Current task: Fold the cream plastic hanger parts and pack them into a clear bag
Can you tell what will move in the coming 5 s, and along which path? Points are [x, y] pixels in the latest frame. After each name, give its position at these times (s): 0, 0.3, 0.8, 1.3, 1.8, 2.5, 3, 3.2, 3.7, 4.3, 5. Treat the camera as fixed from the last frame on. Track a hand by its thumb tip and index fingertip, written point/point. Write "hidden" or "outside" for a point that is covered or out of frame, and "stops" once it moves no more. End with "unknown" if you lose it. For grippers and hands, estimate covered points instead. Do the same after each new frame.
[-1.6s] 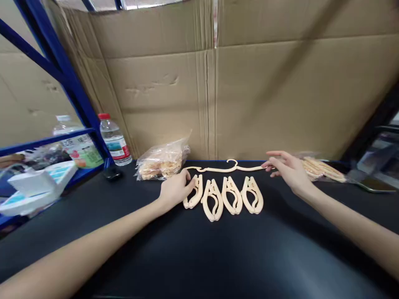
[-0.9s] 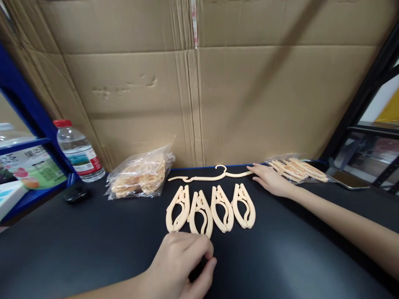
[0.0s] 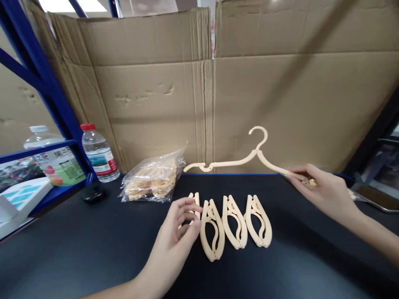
cream folding hanger: [254, 154] [235, 178] [227, 190] [228, 187] [227, 183] [240, 253] [234, 247] [234, 248] [234, 248] [241, 248] [238, 253]
left hand: [202, 215]/[196, 204] [197, 205]/[179, 181] [200, 209]/[199, 197] [201, 209]/[196, 197] [200, 208]/[197, 198] [217, 230]/[212, 227] [222, 241]/[222, 236] [228, 247]/[229, 239] [226, 242]/[222, 239] [233, 239]/[234, 232] [233, 250]/[232, 246]
right hand: [291, 176]/[289, 175] [281, 197]/[278, 193] [277, 204]/[266, 196] [283, 196]/[275, 193] [278, 199]/[273, 184] [268, 224]/[276, 224] [265, 272]/[239, 241] [264, 270]/[239, 241] [268, 284]/[241, 259] [271, 259]/[246, 241] [279, 294]/[245, 260]

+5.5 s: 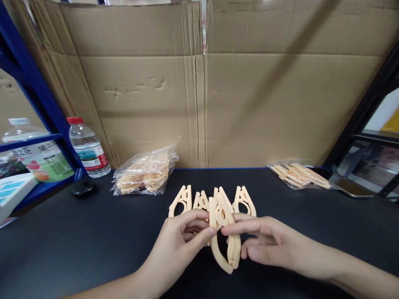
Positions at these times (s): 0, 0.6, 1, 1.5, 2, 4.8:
cream folding hanger: [225, 233] [222, 249] [237, 256] [258, 204] [268, 211] [246, 169]
cream folding hanger: [244, 203] [244, 203] [244, 203] [244, 203] [244, 203] [233, 170]
cream folding hanger: [201, 201] [201, 201] [201, 201] [201, 201] [200, 220] [202, 178]
cream folding hanger: [181, 202] [181, 202] [181, 202] [181, 202] [181, 199] [187, 175]
left hand: [220, 231]/[218, 225] [218, 222]/[212, 237] [229, 231]/[225, 241] [205, 225]/[209, 203] [189, 237]/[199, 219] unknown
right hand: [249, 254]/[225, 232] [243, 273]/[224, 246] [228, 233]/[233, 243] [254, 194]/[259, 202] [266, 198]/[263, 194] [236, 182]/[232, 184]

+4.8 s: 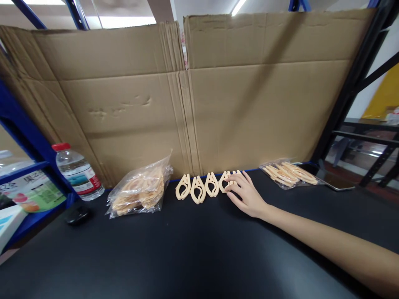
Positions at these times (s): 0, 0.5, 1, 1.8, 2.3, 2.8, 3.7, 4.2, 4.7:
cream folding hanger: [239, 177] [238, 176] [238, 178] [240, 188] [240, 188] [240, 188] [241, 184] [268, 204] [290, 237]
clear plastic bag: [141, 183] [141, 183] [141, 183] [226, 239] [233, 253] [235, 254] [229, 245] [229, 234] [230, 234]
right hand: [230, 192]/[226, 193] [230, 191]/[226, 192] [230, 192]/[226, 193] [238, 183]/[229, 182] [221, 246]/[204, 223] [222, 239]/[207, 217] [252, 179]/[232, 177] [285, 209]/[268, 198] [323, 249]/[312, 245]

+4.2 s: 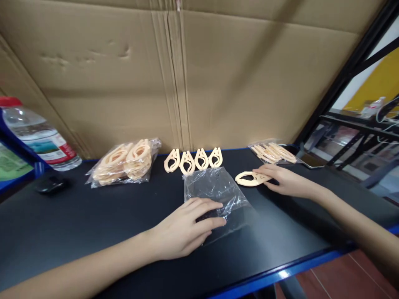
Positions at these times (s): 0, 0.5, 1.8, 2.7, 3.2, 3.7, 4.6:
cream folding hanger: [252, 178] [271, 199] [220, 190] stops
cream folding hanger: [216, 158] [216, 158] [216, 158] [217, 160] [253, 176] [226, 243] [198, 189]
clear plastic bag: [215, 199] [216, 201] [210, 206] [212, 215] [210, 207] [209, 212] [208, 216]
left hand: [207, 229]/[226, 223] [206, 230]/[225, 224] [207, 241]/[228, 212] [209, 237]/[218, 222] [196, 240]/[214, 221] [195, 240]/[214, 211] [197, 243]/[216, 212]
right hand: [265, 182]/[252, 173] [296, 207]/[288, 204] [230, 220]/[227, 221] [229, 158]/[212, 156] [267, 181]/[261, 178] [250, 270]/[231, 269] [215, 167]/[207, 165]

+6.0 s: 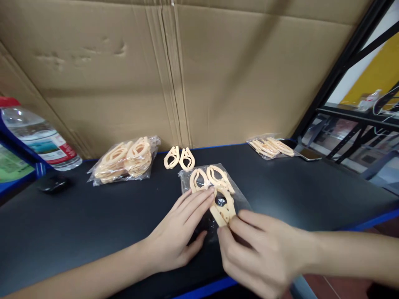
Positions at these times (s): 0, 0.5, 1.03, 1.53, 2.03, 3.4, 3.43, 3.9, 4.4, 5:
cream folding hanger: [222, 206] [217, 179] [215, 181] [215, 181] [215, 181] [215, 181] [215, 181] [215, 181] [215, 181] hidden
cream folding hanger: [187, 159] [187, 159] [186, 160] [216, 157] [238, 242] [191, 184] stops
cream folding hanger: [171, 158] [171, 158] [171, 158] [171, 158] [171, 158] [169, 161] [169, 161] [207, 156] [230, 225] [212, 178]
left hand: [200, 228]/[217, 198] [199, 230]/[219, 201] [198, 233]/[217, 210] [194, 224]/[209, 216] [195, 220]/[211, 207] [198, 229]/[206, 221] [198, 229]/[206, 221] [197, 226]/[210, 220] [196, 220]/[211, 199] [181, 209]/[203, 204]
right hand: [228, 260]/[222, 248] [220, 206]/[226, 209] [197, 155]/[181, 154] [230, 156]/[224, 156] [284, 265]/[257, 249] [182, 159]/[162, 157] [181, 160]/[163, 158] [222, 154]/[214, 153] [241, 250]/[232, 250] [247, 191]/[229, 192]

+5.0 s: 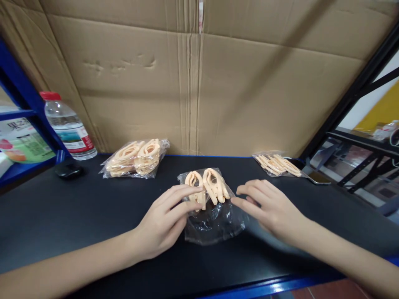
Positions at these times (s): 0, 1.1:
clear plastic bag: [211, 205] [206, 196]
left hand: [182, 211]/[204, 209] [178, 211]/[189, 216]
right hand: [248, 203]/[231, 202] [234, 201]/[232, 204]

